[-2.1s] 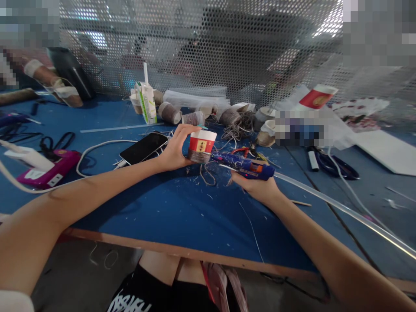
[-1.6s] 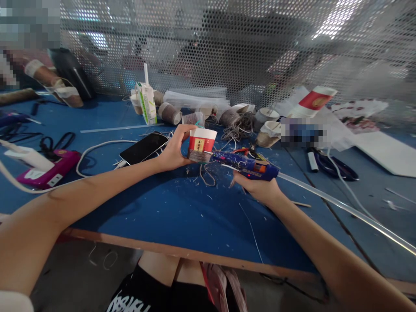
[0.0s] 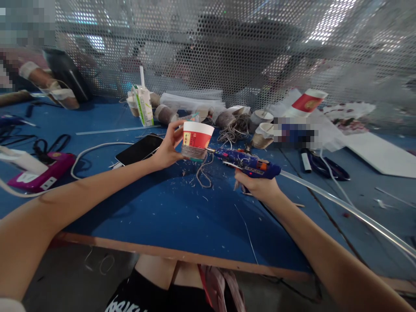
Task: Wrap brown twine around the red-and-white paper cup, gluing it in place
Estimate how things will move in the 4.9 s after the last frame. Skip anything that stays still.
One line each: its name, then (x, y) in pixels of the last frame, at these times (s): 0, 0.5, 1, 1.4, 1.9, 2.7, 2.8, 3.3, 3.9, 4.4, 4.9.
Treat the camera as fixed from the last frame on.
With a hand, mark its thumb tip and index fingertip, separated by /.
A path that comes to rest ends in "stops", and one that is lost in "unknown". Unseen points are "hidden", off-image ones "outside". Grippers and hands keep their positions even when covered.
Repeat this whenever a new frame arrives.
blue hot glue gun with long glue stick: hidden hidden (256, 158) (252, 170) (247, 172) (248, 171) (247, 171) (247, 171) (271, 151) (247, 160) (241, 162)
left hand: (192, 163)/(186, 124) (192, 163)/(185, 123) (185, 157)/(190, 128) (181, 150)/(196, 142) (183, 148)/(194, 145) (183, 148)/(196, 144) (183, 147)/(197, 145) (182, 148)/(196, 145) (182, 154)/(195, 144) (181, 148)/(194, 137) (183, 155)/(199, 143)

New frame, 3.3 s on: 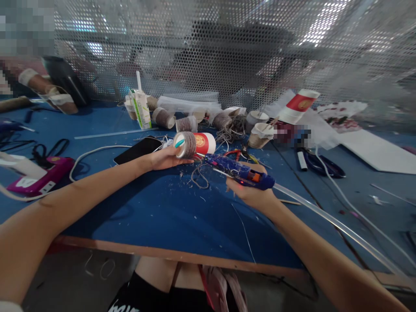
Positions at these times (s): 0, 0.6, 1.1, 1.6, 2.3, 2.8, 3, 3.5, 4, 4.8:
red-and-white paper cup partly wrapped in twine: (196, 144) (196, 148) (192, 140) (196, 149) (196, 161) (195, 170) (194, 173) (191, 166) (197, 160) (200, 164)
blue hot glue gun with long glue stick: (242, 171) (264, 150) (242, 160) (234, 157) stops
brown twine strand: (199, 177) (199, 177) (199, 177) (202, 177) (221, 164) (216, 157) (210, 154) (226, 151) (223, 153) (216, 159)
left hand: (179, 149)/(193, 146) (179, 156)/(192, 146) (178, 150)/(191, 139) (180, 157)/(196, 144) (184, 153)/(199, 151) (189, 163)/(204, 162) (188, 162)/(202, 165) (191, 140)/(197, 158) (196, 138)/(204, 155) (200, 140)/(207, 159)
right hand: (227, 177)/(237, 185) (244, 151)/(249, 159) (233, 165)/(240, 146) (212, 164)/(198, 176) (264, 150)/(231, 169) (258, 139)/(224, 158) (250, 132)/(217, 149) (249, 137)/(248, 137) unknown

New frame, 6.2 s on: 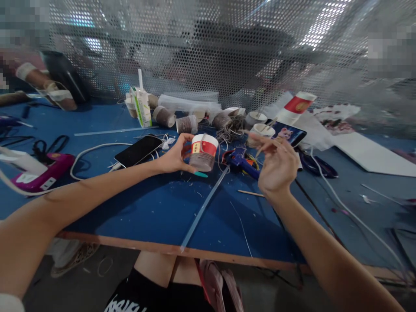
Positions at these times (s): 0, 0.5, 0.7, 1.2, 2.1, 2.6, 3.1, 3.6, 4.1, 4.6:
brown twine strand: (234, 146) (218, 153) (216, 156) (216, 159) (180, 144) (146, 134) (216, 140) (221, 149) (220, 146) (220, 156)
left hand: (197, 173)/(195, 141) (201, 173)/(191, 141) (201, 173)/(192, 138) (202, 177)/(196, 143) (201, 174)/(204, 145) (200, 173)/(204, 147) (200, 167)/(197, 143) (199, 169)/(196, 144) (198, 171)/(197, 147) (198, 172)/(198, 148)
right hand: (275, 143)/(257, 153) (235, 161)/(227, 176) (227, 164)/(224, 182) (221, 176)/(217, 182) (180, 140)/(178, 153) (102, 87)/(116, 87) (241, 129)/(235, 147) (241, 147)/(235, 163) (247, 152)/(236, 166) (239, 161)/(231, 178)

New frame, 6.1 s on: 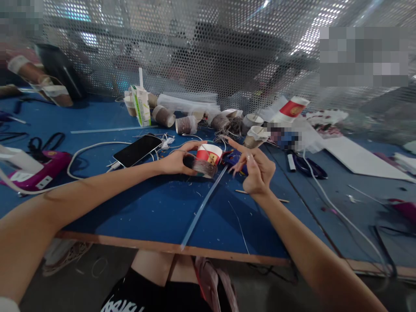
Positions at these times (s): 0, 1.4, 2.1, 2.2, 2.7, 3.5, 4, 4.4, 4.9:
red-and-white paper cup partly wrapped in twine: (207, 160) (188, 156) (209, 136) (209, 138) (194, 146) (193, 143) (194, 144) stops
blue hot glue gun with long glue stick: (234, 159) (234, 159) (234, 159) (234, 159) (234, 159) (257, 140) (231, 162) (222, 164) (223, 165)
brown twine strand: (223, 142) hidden (207, 162) stops
left hand: (196, 175)/(207, 144) (168, 150)/(201, 144) (185, 139)/(190, 122) (195, 159)/(188, 116) (189, 158)/(191, 131) (189, 155)/(190, 130) (189, 155)/(192, 128) (189, 156)/(194, 130) (190, 156)/(195, 132)

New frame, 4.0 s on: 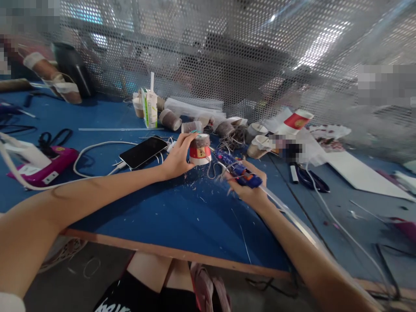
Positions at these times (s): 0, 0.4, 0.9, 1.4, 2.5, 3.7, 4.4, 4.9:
blue hot glue gun with long glue stick: (241, 172) (230, 172) (230, 173) (234, 173) (247, 169) (250, 170) stops
brown twine strand: (213, 170) (213, 170) (213, 170) (213, 170) (213, 170) (218, 168) (229, 155) (225, 150)
left hand: (194, 160)/(200, 134) (194, 160)/(201, 136) (195, 161)/(202, 137) (196, 162)/(201, 138) (193, 161)/(200, 137) (200, 159)/(189, 131) (194, 160)/(195, 134) (197, 163)/(195, 134)
right hand: (225, 171)/(233, 174) (223, 175)/(233, 180) (225, 176)/(235, 181) (226, 177)/(237, 181) (235, 176)/(238, 178) (208, 183)/(222, 173) (242, 147)/(255, 147) (246, 155)/(243, 162)

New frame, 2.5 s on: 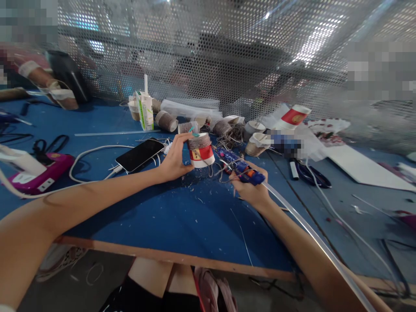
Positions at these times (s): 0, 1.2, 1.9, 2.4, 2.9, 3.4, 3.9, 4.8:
red-and-white paper cup partly wrapped in twine: (201, 150) (196, 141) (198, 149) (195, 149) (200, 153) (201, 154) (202, 153) (206, 156)
brown twine strand: (215, 170) (213, 168) (226, 154) (219, 149) (217, 160) (217, 163) (223, 158) (228, 159)
left hand: (190, 162)/(195, 138) (196, 160)/(184, 132) (190, 161)/(191, 134) (193, 164)/(191, 135) (195, 168)/(195, 139) (192, 168)/(198, 141) (197, 170)/(194, 139) (196, 173)/(196, 141)
right hand: (233, 175)/(235, 177) (205, 183)/(219, 173) (239, 146)/(252, 145) (242, 154)/(239, 160) (236, 153)/(228, 169) (234, 160)/(226, 176) (260, 147)/(245, 165) (271, 144)/(255, 161)

